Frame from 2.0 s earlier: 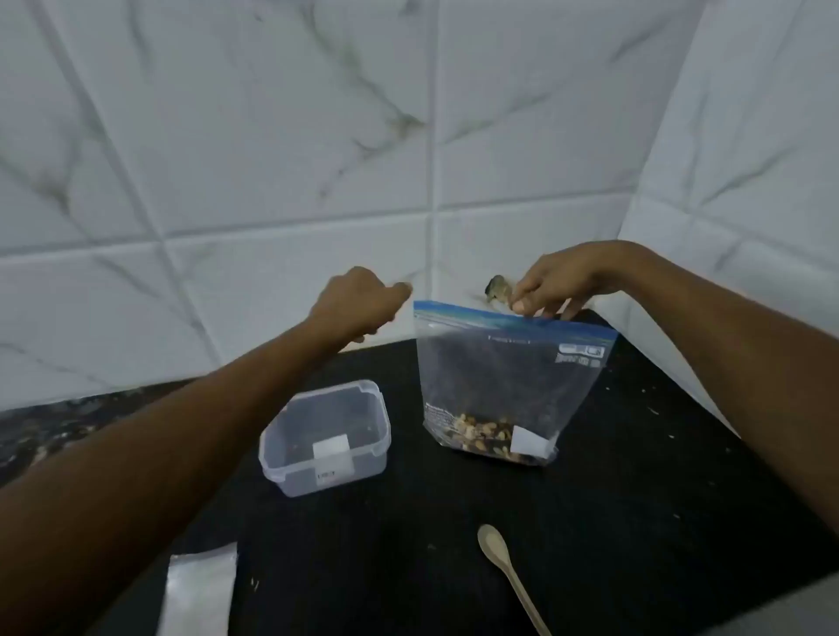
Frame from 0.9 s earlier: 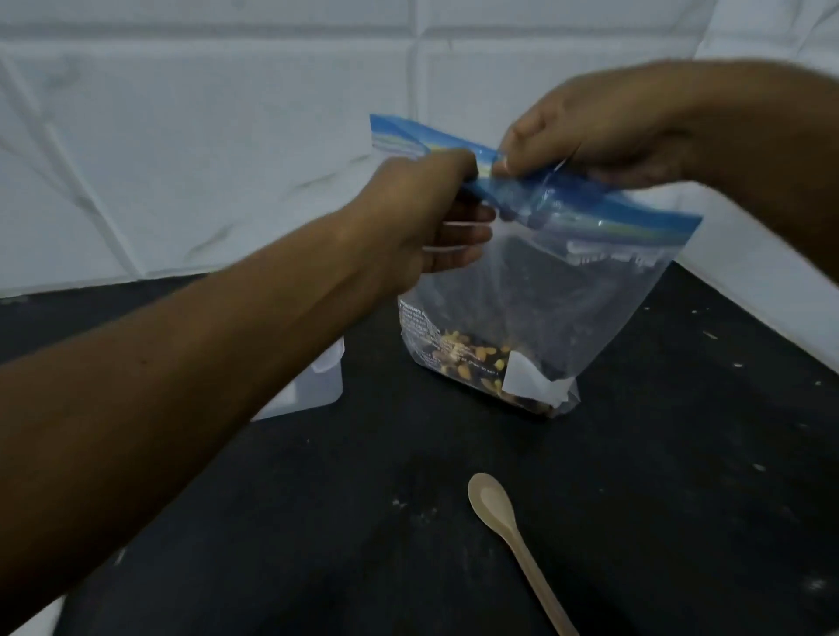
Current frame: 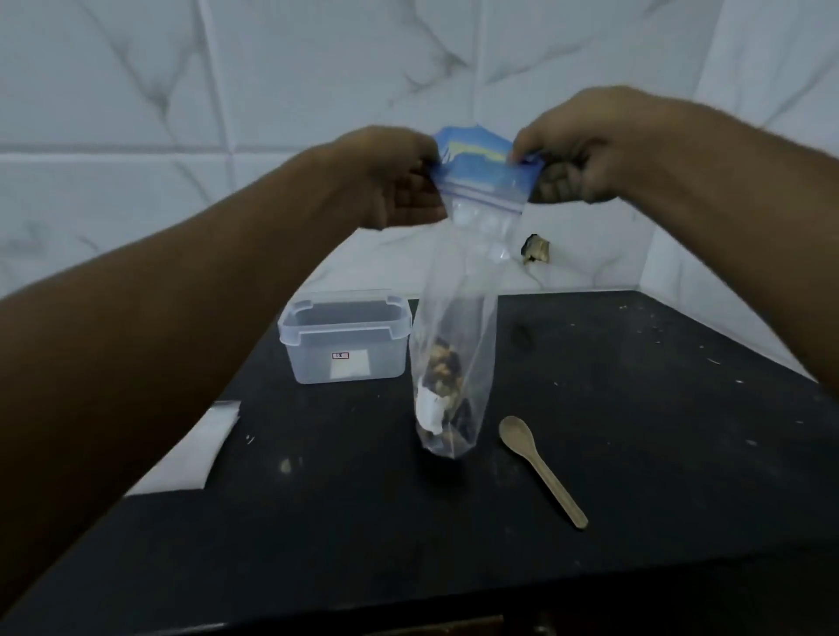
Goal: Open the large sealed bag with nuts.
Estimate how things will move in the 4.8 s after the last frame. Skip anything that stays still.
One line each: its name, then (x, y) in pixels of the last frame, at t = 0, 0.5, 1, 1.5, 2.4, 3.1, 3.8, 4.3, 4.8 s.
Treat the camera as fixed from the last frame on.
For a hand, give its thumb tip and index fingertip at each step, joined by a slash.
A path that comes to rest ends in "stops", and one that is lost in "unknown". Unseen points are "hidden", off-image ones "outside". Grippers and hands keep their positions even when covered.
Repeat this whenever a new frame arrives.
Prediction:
large blue-zip bag of nuts: (464, 295) (454, 356) (451, 361) (468, 358) (449, 358) (425, 351) (434, 376) (432, 377) (451, 375)
left hand: (437, 163)/(432, 172) (358, 248)/(358, 250) (368, 256)/(372, 262) (444, 198)/(423, 224) (365, 223)/(386, 230) (329, 301)/(341, 281) (378, 275)/(379, 300) (367, 260)/(367, 274) (416, 416)/(401, 421)
right hand: (516, 157)/(522, 160) (538, 233)/(538, 247) (495, 225)/(497, 230) (488, 203)/(484, 233) (498, 188)/(537, 261) (508, 276)/(485, 269) (486, 267)/(491, 301) (421, 304)/(429, 307) (494, 288)/(489, 301)

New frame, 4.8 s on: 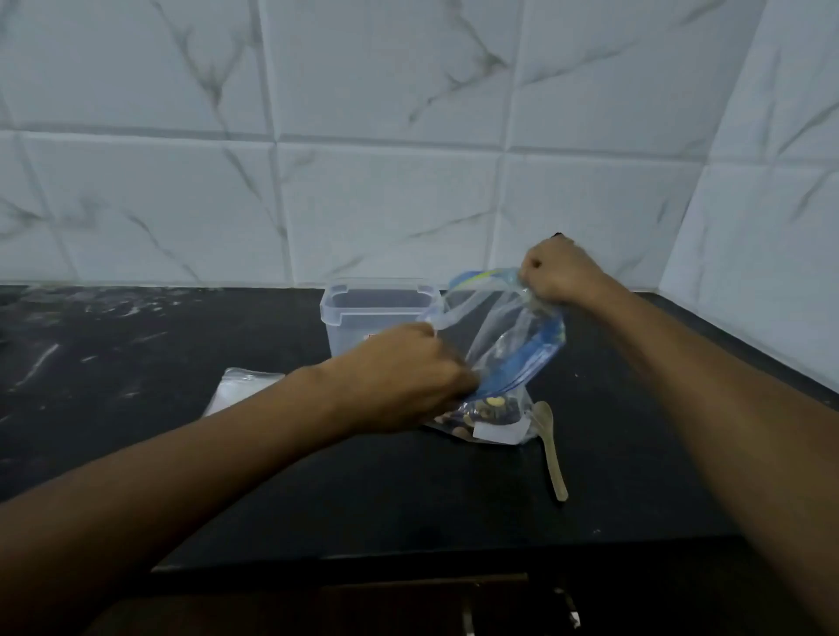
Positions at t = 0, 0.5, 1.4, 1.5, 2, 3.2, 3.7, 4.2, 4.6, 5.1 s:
large blue-zip bag of nuts: (488, 357) (459, 367) (458, 388) (461, 389) (476, 388) (456, 382) (449, 386) (440, 394) (445, 401) (448, 405)
left hand: (459, 390)/(447, 393) (433, 314)/(414, 298) (405, 288)/(408, 300) (412, 277)/(414, 297) (444, 388)/(434, 382) (382, 322)/(398, 326) (366, 321)/(373, 323) (417, 286)/(416, 315) (371, 338)/(366, 328) (378, 325)/(379, 333)
right hand: (529, 280)/(522, 292) (473, 303)/(496, 305) (449, 306)/(459, 316) (446, 319)/(464, 331) (514, 319)/(508, 322) (517, 328)/(511, 329) (492, 327)/(490, 338) (424, 395)/(423, 378) (480, 381)/(479, 388) (478, 347)/(475, 354)

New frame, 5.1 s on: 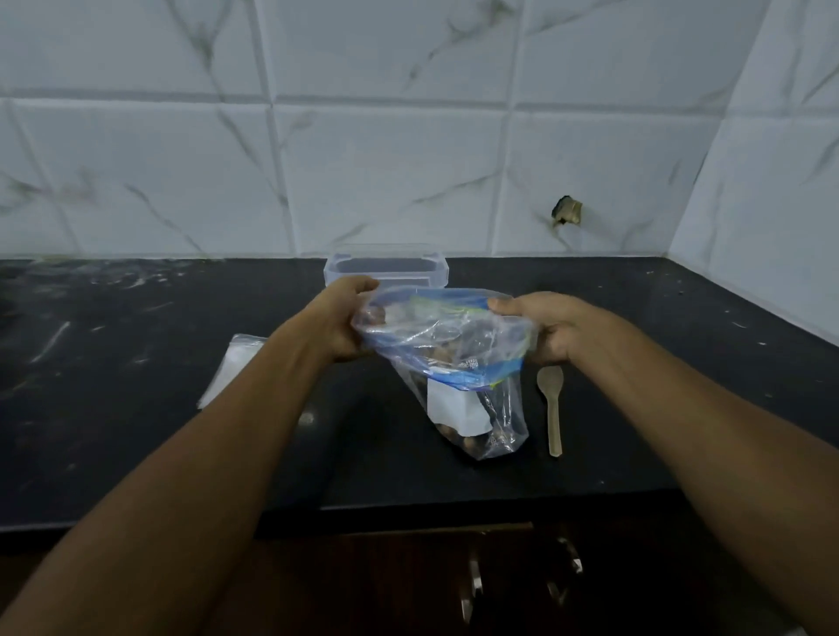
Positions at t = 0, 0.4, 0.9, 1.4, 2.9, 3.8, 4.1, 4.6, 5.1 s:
large blue-zip bag of nuts: (454, 367) (484, 374) (469, 372) (460, 351) (449, 362) (470, 360) (469, 355) (457, 355) (457, 355)
left hand: (383, 288)/(383, 297) (491, 396)/(482, 375) (450, 331)/(425, 327) (391, 320)/(398, 318) (399, 300)/(403, 307) (464, 336)/(446, 302) (455, 414)/(456, 386) (446, 322)/(439, 315) (250, 345)/(216, 364)
right hand: (484, 309)/(481, 316) (475, 307)/(493, 320) (499, 293)/(522, 323) (519, 323)/(507, 319) (473, 291)/(486, 297) (484, 298)/(480, 307) (499, 337)/(480, 331) (533, 269)/(530, 295) (551, 409)/(581, 423)

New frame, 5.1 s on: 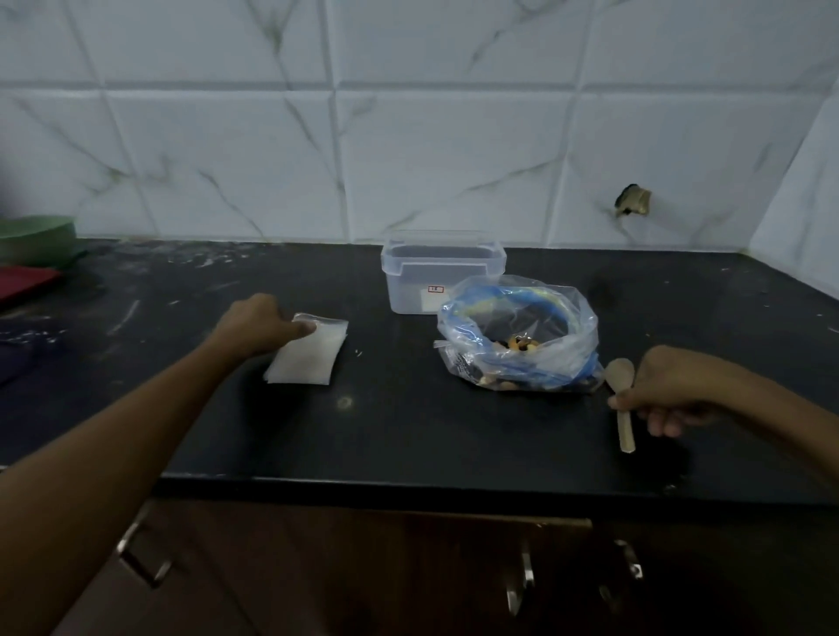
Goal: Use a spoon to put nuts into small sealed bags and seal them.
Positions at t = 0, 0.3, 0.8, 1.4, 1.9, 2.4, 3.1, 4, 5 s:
wooden spoon: (623, 404) (656, 394) (598, 320) (542, 297) (524, 258) (493, 249) (525, 233) (536, 262) (523, 336)
small clear zip bag: (308, 351) (313, 351) (316, 348) (323, 319) (360, 300) (440, 311) (472, 294) (439, 284) (461, 337)
left hand: (311, 324)/(278, 340) (311, 330)/(311, 316) (307, 331)/(297, 316) (304, 287)/(305, 289) (340, 264)/(340, 265) (447, 257)/(437, 235) (445, 264)/(435, 280) (468, 296)/(441, 242) (499, 349)/(478, 316)
right hand: (613, 405)/(647, 422) (657, 399)/(673, 416) (596, 322)/(597, 326) (546, 307)/(535, 313) (506, 280)/(509, 284) (466, 273)/(473, 273) (499, 264)/(502, 267) (544, 281)/(531, 283) (531, 328)/(531, 324)

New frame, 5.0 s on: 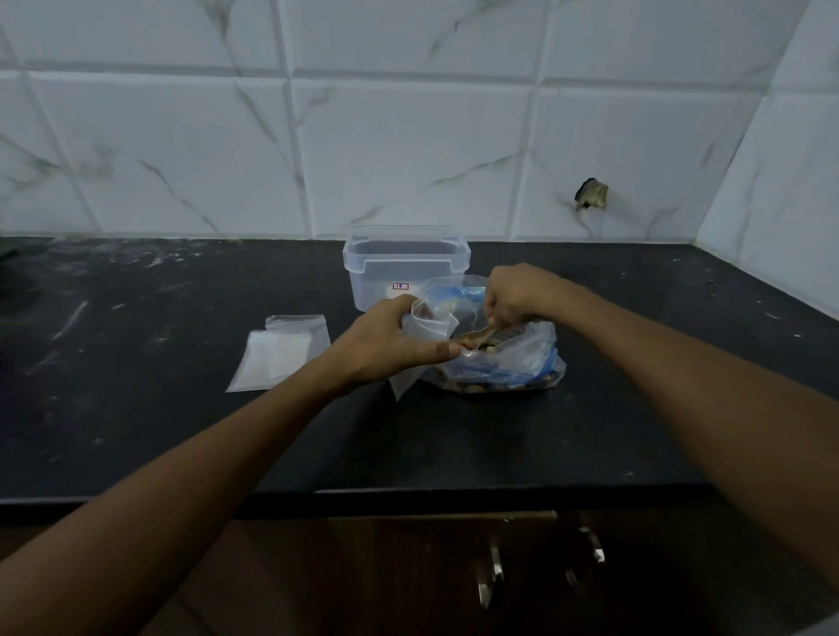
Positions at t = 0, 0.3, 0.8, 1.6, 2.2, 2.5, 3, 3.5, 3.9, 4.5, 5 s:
wooden spoon: (488, 332) (479, 335) (509, 294) (462, 246) (444, 234) (457, 209) (498, 326) (484, 330) (506, 292) (457, 251) (523, 299)
small clear zip bag: (422, 338) (420, 338) (420, 319) (441, 281) (424, 269) (423, 269) (419, 302) (416, 305) (422, 295) (442, 278) (424, 290)
left hand: (463, 347)/(443, 314) (457, 345)/(441, 318) (454, 330)/(418, 298) (482, 291)/(441, 271) (468, 269)/(430, 251) (460, 267)/(421, 251) (450, 295)/(422, 284) (450, 297)/(422, 286) (454, 293)/(424, 282) (477, 285)/(437, 267) (456, 294)/(423, 283)
right hand: (495, 323)/(495, 319) (487, 326)/(480, 337) (528, 288)/(520, 298) (480, 216)/(470, 219) (478, 199)/(484, 220) (480, 171)/(477, 186) (508, 303)/(499, 291) (486, 323)/(482, 333) (525, 283)/(521, 293) (484, 214)/(493, 228) (540, 270)/(532, 263)

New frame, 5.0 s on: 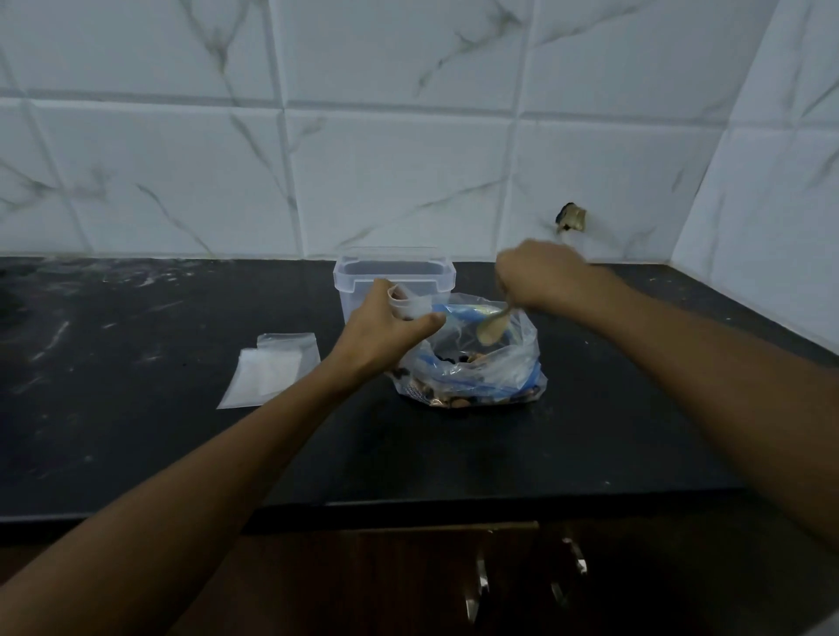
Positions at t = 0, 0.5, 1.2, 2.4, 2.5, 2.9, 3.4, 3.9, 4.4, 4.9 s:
wooden spoon: (502, 317) (460, 355) (498, 304) (496, 339) (491, 350) (482, 356) (480, 357) (480, 357) (480, 357) hidden
small clear zip bag: (410, 309) (419, 314) (423, 312) (410, 292) (409, 289) (417, 286) (414, 274) (421, 308) (419, 321) (365, 335)
left hand: (440, 312)/(409, 303) (457, 317)/(428, 306) (449, 318)/(416, 302) (438, 292)/(402, 284) (436, 289)/(401, 279) (448, 283)/(409, 270) (446, 275)/(402, 255) (403, 260)/(405, 273) (413, 275)/(413, 287) (347, 295)/(346, 308)
right hand: (519, 290)/(512, 284) (459, 351)/(453, 355) (518, 299)/(513, 310) (510, 321)/(508, 314) (503, 331)/(505, 320) (484, 336)/(498, 326) (416, 280)/(412, 266) (440, 278)/(437, 271) (415, 284)/(427, 291) (378, 300)/(378, 302)

